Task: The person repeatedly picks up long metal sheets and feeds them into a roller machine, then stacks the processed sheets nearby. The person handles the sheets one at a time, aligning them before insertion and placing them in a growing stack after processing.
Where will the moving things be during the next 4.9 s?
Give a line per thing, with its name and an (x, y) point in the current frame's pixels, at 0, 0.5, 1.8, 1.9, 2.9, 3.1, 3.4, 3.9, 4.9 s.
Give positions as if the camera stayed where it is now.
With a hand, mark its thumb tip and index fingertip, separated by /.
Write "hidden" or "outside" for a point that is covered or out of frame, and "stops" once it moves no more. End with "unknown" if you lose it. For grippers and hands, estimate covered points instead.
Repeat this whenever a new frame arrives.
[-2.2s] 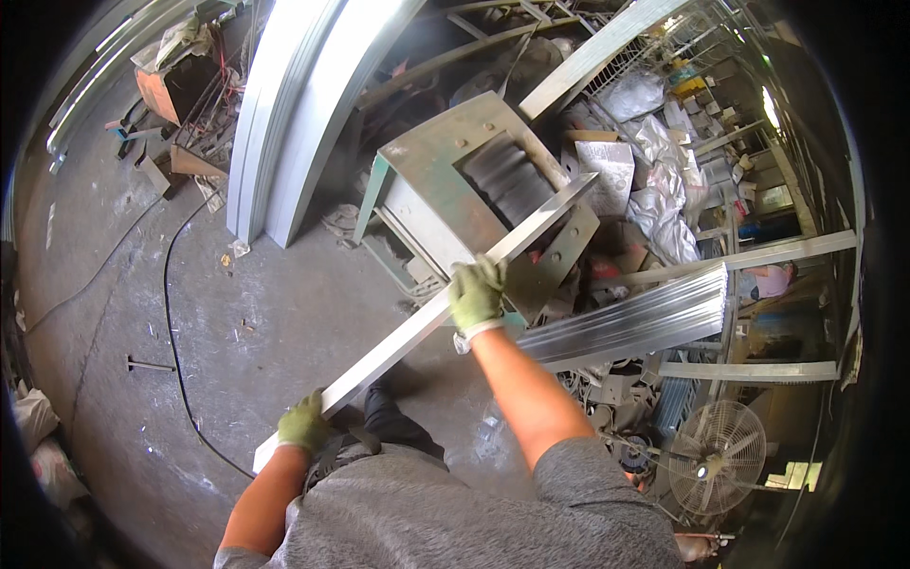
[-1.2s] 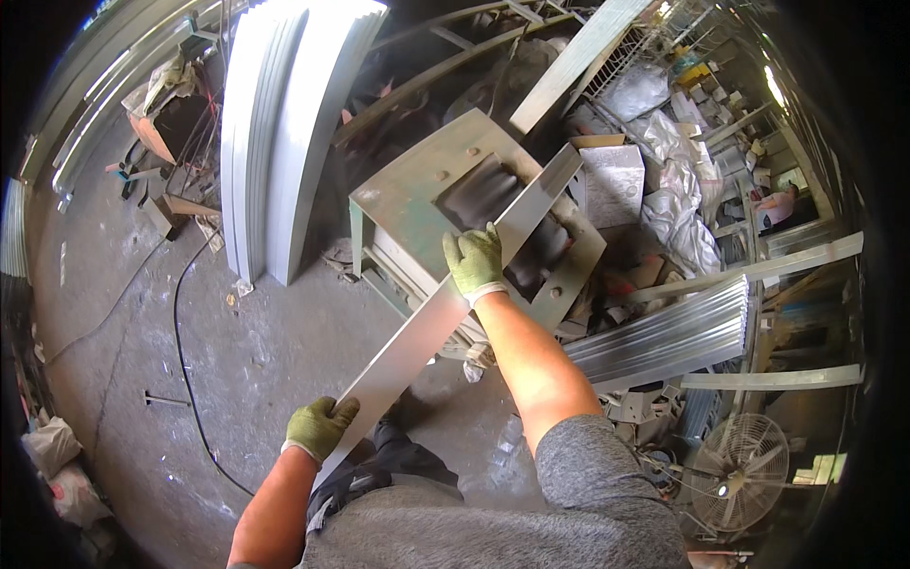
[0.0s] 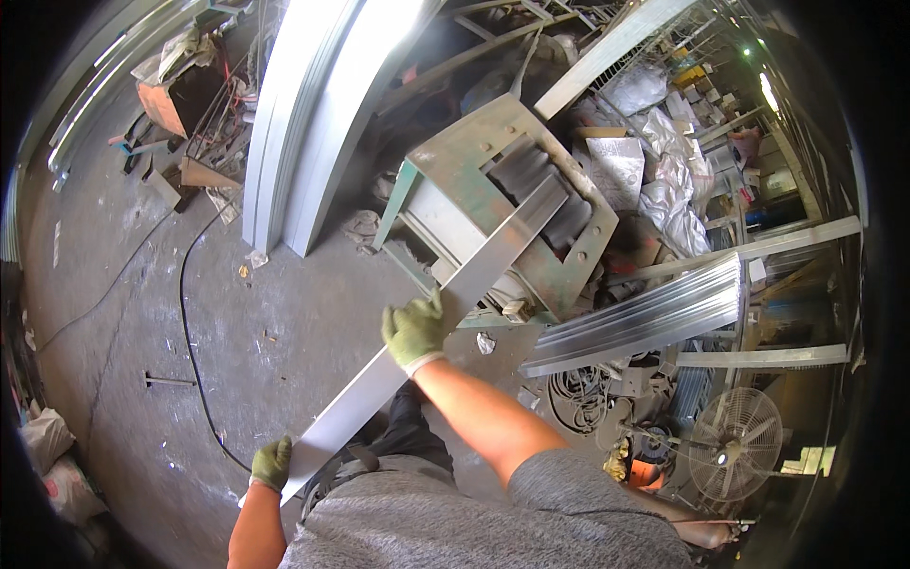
long flat silver metal bar: (394, 366) (458, 302) (472, 269) (472, 272) (402, 354) (402, 347) (457, 291) (443, 291) (464, 287)
left hand: (287, 441)/(285, 452) (365, 385)/(353, 390) (382, 378)/(382, 357) (386, 378)/(387, 357) (312, 467)/(312, 446) (306, 463)/(308, 440) (362, 398)/(358, 376) (347, 414)/(332, 402) (399, 356)/(380, 363)
right hand: (387, 311)/(397, 323) (470, 224)/(479, 242) (451, 236)/(463, 252) (452, 232)/(464, 248) (352, 362)/(371, 372) (345, 361)/(365, 372) (425, 267)/(437, 282) (392, 297)/(407, 309) (449, 241)/(461, 256)

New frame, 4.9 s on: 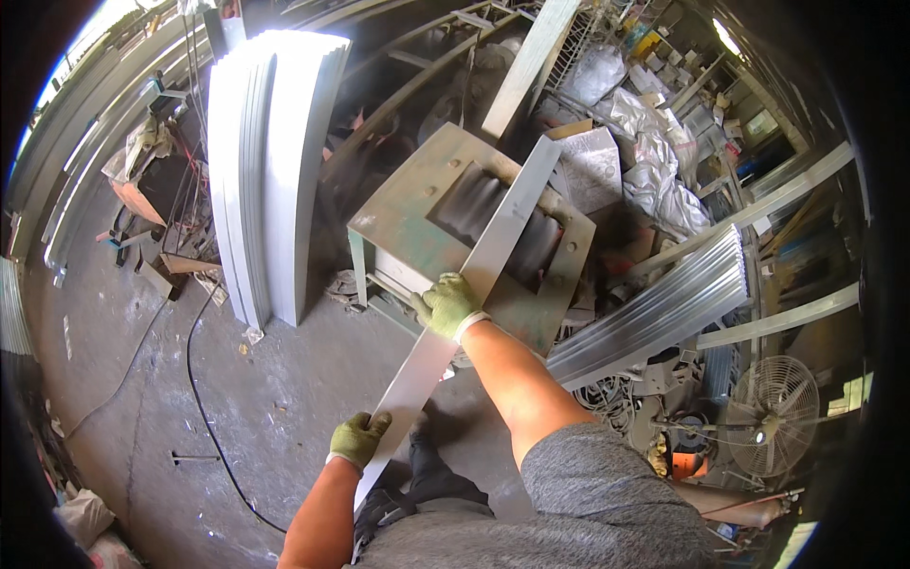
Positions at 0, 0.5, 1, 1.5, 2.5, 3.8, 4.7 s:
long flat silver metal bar: (441, 339) (413, 389) (386, 426) (367, 438) (429, 320) (349, 269) (311, 200)
left hand: (389, 418)/(375, 426) (359, 462)/(351, 463) (333, 496)/(327, 497) (302, 523)/(297, 522) (343, 470)/(311, 432) (339, 304)/(307, 257) (294, 242)/(276, 216)
right hand: (414, 297)/(432, 308) (384, 351)/(405, 360) (352, 398)/(373, 407) (322, 434)/(326, 425) (411, 382)/(388, 352) (461, 307)/(448, 311) (446, 374)/(457, 371)

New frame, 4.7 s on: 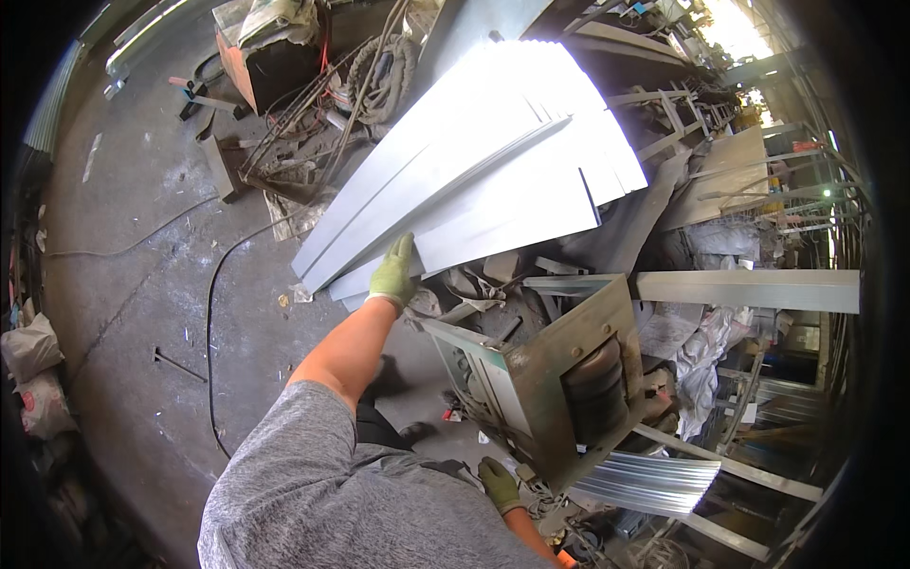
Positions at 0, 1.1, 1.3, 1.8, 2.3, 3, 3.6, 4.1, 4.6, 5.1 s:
long flat silver metal bar: (455, 239) (475, 245) (477, 243) (464, 243) (429, 235) (429, 235) (429, 235) (429, 235) hidden hidden
left hand: (414, 273)/(410, 233) (444, 287)/(441, 270) (450, 276)/(452, 262) (436, 296)/(437, 281) (317, 418)/(309, 409) (350, 429)/(341, 417) (374, 262)/(356, 250) (410, 196)/(405, 186) (377, 213)/(372, 210) (321, 384)/(307, 366)
right hand: (480, 464)/(484, 458) (478, 455)/(482, 450) (478, 455)/(481, 450) (471, 468)/(475, 462) (468, 477)/(469, 470) (455, 519)/(453, 518) (486, 493)/(483, 490) (450, 501)/(449, 497) (456, 500)/(454, 496) (539, 508)/(542, 515)

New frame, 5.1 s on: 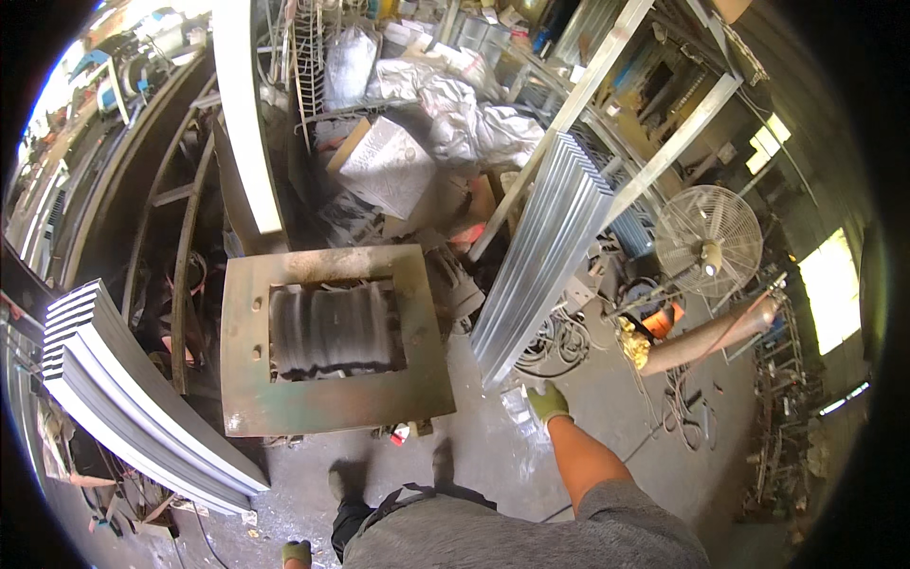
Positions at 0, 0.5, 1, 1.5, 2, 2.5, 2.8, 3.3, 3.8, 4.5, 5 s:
long flat silver metal bar: (549, 299) (556, 281) (555, 278) (568, 296) (541, 391) (382, 494) (377, 480) (370, 444) (372, 425) (386, 499) (385, 520)
left hand: (312, 544)/(299, 545) outside outside outside (413, 548)/(368, 529) outside outside outside outside outside outside
right hand: (527, 388)/(546, 379) (541, 273)/(573, 264) (543, 251)/(578, 249) (568, 279)/(581, 269) (581, 331)/(570, 321) (381, 453)/(372, 433) (360, 443)/(355, 438) (344, 395)/(350, 399) (346, 364)/(355, 375) (363, 464)/(370, 461) (373, 519)/(384, 509)

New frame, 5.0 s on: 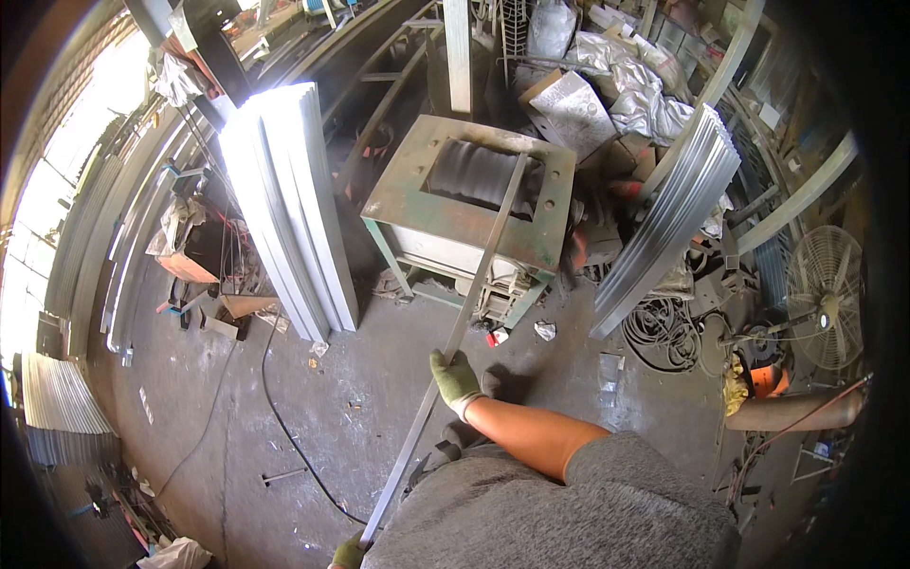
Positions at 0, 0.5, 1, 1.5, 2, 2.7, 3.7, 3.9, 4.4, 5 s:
long flat silver metal bar: (439, 373) (473, 283) (500, 198) (527, 119) (520, 141) (483, 282) (465, 256) (473, 241) (469, 270) (452, 333)
left hand: (372, 538)/(370, 529) (414, 452)/(407, 455) (465, 321)/(452, 334) (487, 228)/(478, 232) (482, 244)/(475, 249) (407, 475)/(401, 472) (416, 413)/(410, 424) (427, 365)/(419, 386) (417, 389)/(413, 405) (398, 458)/(395, 471)
right hand: (432, 350)/(446, 356) (482, 226)/(487, 259) (554, 351)/(543, 372) (582, 376)/(580, 391) (567, 377)/(566, 389) (470, 311)/(475, 313) (452, 218)/(478, 199) (468, 190)/(486, 176) (470, 209)/(483, 188) (450, 281)/(465, 254)

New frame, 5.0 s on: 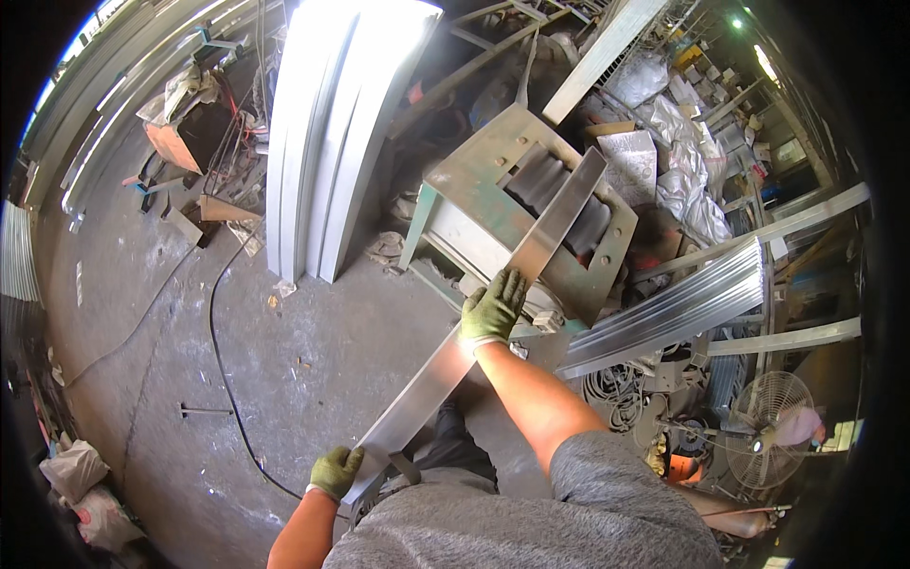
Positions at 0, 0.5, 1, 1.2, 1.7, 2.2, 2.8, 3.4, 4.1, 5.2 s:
long flat silver metal bar: (465, 343) (438, 382) (450, 348) (488, 301) (576, 187) (589, 170) (590, 168) (572, 204) (499, 303) (570, 200)
left hand: (362, 452)/(351, 461) (326, 492)/(321, 497) (338, 471)/(326, 474) (391, 422)/(369, 422) (510, 281)/(480, 284) (532, 254)/(501, 259) (558, 234)/(530, 241) (522, 298)/(498, 305) (395, 440)/(376, 439) (491, 309)/(468, 308)
right hand: (482, 288)/(507, 268) (428, 351)/(461, 329) (446, 328)/(478, 297) (499, 263)/(522, 241) (531, 244)/(542, 228) (554, 210)/(563, 201) (570, 188)/(577, 179) (544, 239)/(554, 222) (430, 392)/(445, 362) (518, 300)/(509, 299)

